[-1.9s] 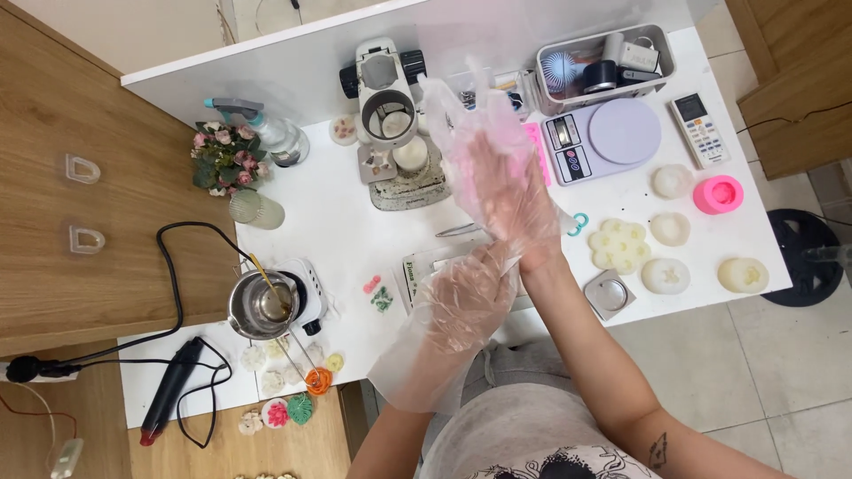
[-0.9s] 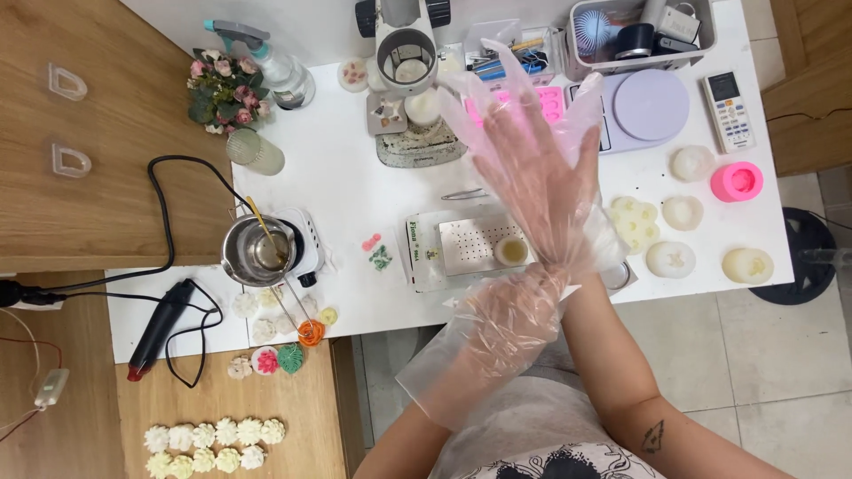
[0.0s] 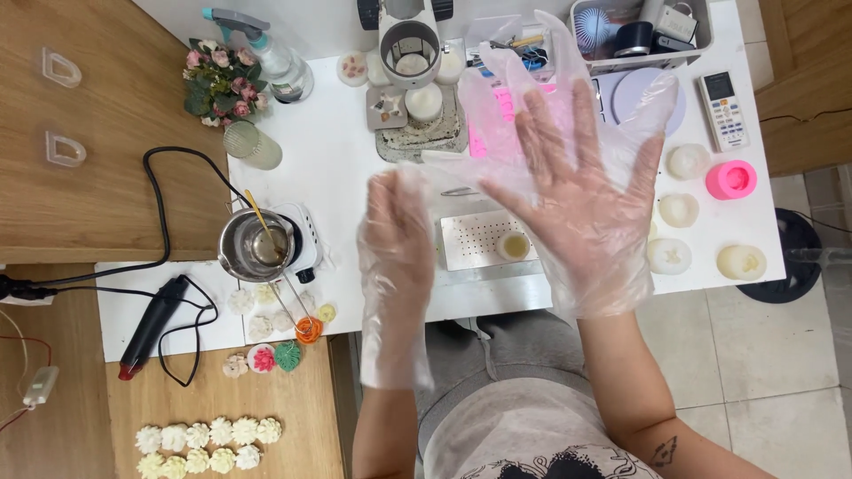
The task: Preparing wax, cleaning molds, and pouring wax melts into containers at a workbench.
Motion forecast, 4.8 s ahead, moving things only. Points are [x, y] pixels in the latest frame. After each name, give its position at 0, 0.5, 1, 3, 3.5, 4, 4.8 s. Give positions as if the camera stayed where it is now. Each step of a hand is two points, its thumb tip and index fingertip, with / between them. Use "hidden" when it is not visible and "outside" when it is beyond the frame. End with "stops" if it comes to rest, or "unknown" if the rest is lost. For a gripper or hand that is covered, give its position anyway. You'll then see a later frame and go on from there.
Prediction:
yellow sculpting tool with white tips: hidden hidden hidden [600, 298] [509, 299] [487, 294] [669, 247]
left hand: [413, 183]/[422, 194] [571, 264]/[561, 263] [599, 280]/[595, 268] [721, 337]/[734, 323] [627, 323]/[655, 294] [561, 350]/[555, 351] [548, 275]/[525, 209]
right hand: [664, 132]/[581, 84] [672, 145]/[593, 88] [686, 125]/[619, 72] unknown

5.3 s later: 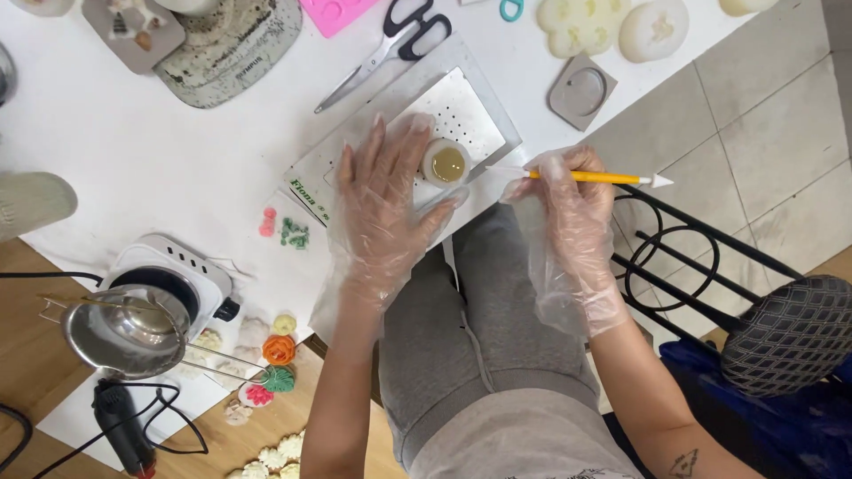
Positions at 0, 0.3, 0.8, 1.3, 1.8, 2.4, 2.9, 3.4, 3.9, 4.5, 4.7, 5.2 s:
yellow sculpting tool with white tips: [586, 176] [553, 224] [523, 237] [521, 239] [516, 236] [513, 239] [509, 243] [499, 246] [535, 292] [211, 347] [177, 364] [187, 404]
steel melting pot with wire handle: [124, 333] [124, 333] [124, 333] [124, 333] [124, 333] [124, 333] [124, 333] [124, 333] [124, 333] [124, 333] [126, 328] [140, 320]
left hand: [463, 201]/[422, 124] [459, 187]/[423, 125] [456, 182]/[427, 126] [456, 183]/[428, 127] [457, 184]/[430, 126] [458, 183]/[432, 126] [453, 187]/[433, 125] [450, 190]/[433, 125] [453, 214]/[393, 144] [178, 455]/[161, 455] [206, 386]/[220, 360] [217, 362]/[232, 337]
right hand: [549, 158]/[553, 169] [516, 196]/[530, 199] [489, 206]/[502, 215] [486, 209]/[499, 215] [484, 207]/[497, 215] [478, 211]/[491, 217] [475, 213]/[490, 220] [463, 216]/[475, 219] [500, 257]/[504, 273] [172, 363]/[184, 355] [157, 378]/[159, 372] [174, 403]/[151, 414]

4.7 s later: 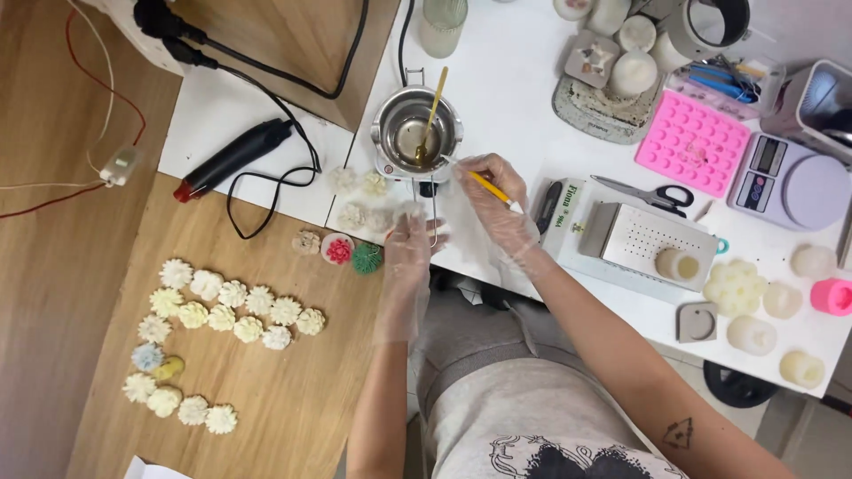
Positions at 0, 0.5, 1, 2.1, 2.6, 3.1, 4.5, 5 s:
yellow sculpting tool with white tips: [485, 184] [476, 207] [498, 184] [789, 343] [745, 130] hidden hidden hidden
left hand: [414, 210]/[420, 208] [415, 207]/[433, 206] [418, 205]/[438, 205] [461, 251]/[423, 245] [631, 299]/[602, 267] [664, 302]/[633, 272] [694, 279]/[724, 242] [699, 279]/[727, 243]
right hand: [460, 176]/[465, 174] [454, 197]/[452, 187] [468, 168]/[474, 180] outside [838, 127]/[841, 140] unknown

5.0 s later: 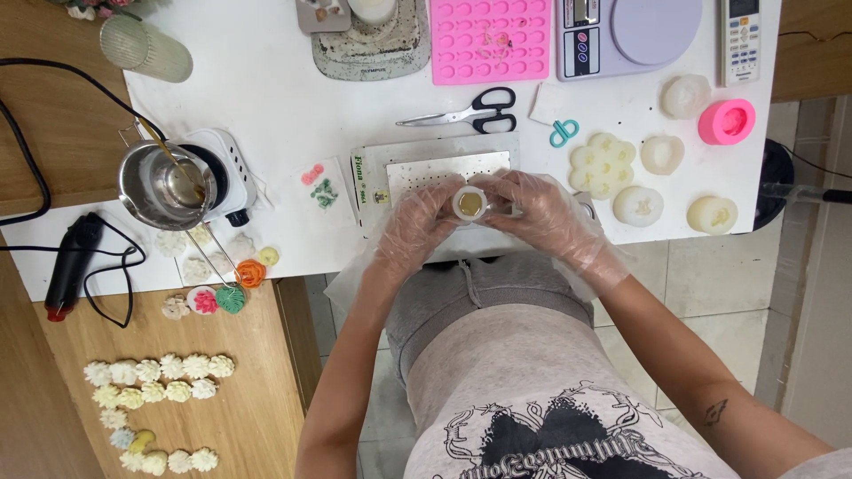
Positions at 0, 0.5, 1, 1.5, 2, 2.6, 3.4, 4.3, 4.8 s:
small round silicone mold filled with wax: [469, 204] [470, 203] [468, 193] [454, 156] [428, 83] [408, 39] [409, 50] [405, 34] [411, 40]
left hand: [460, 221]/[463, 179] [464, 219]/[468, 180] [459, 206]/[463, 167] [444, 169]/[444, 128] [416, 90]/[416, 44] [400, 39]/outside [402, 66]/[397, 29] [381, 87]/[369, 57] [401, 80]/[373, 48]
right hand: [485, 224]/[473, 178] [482, 220]/[473, 180] [478, 211]/[470, 168] [465, 173]/[458, 127] [439, 92]/[428, 40] [415, 35]/outside [416, 32]/outside [400, 45]/outside [403, 51]/outside

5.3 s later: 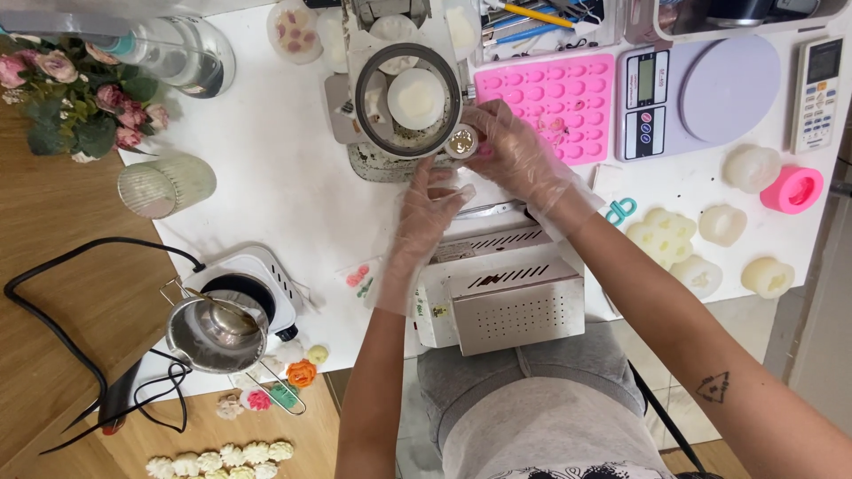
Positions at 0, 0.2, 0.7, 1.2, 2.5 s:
small round silicone mold filled with wax: [459, 141] [461, 139] [465, 136] [467, 118] [457, 77]
left hand: [471, 196]/[432, 150] [471, 204]/[435, 150] [483, 201]/[440, 144] [484, 185]/[455, 142] [485, 205]/[451, 131]
right hand: [461, 164]/[458, 111] [461, 164]/[459, 109] [465, 157]/[462, 109] [463, 141]/[462, 91] [456, 103]/[464, 55]

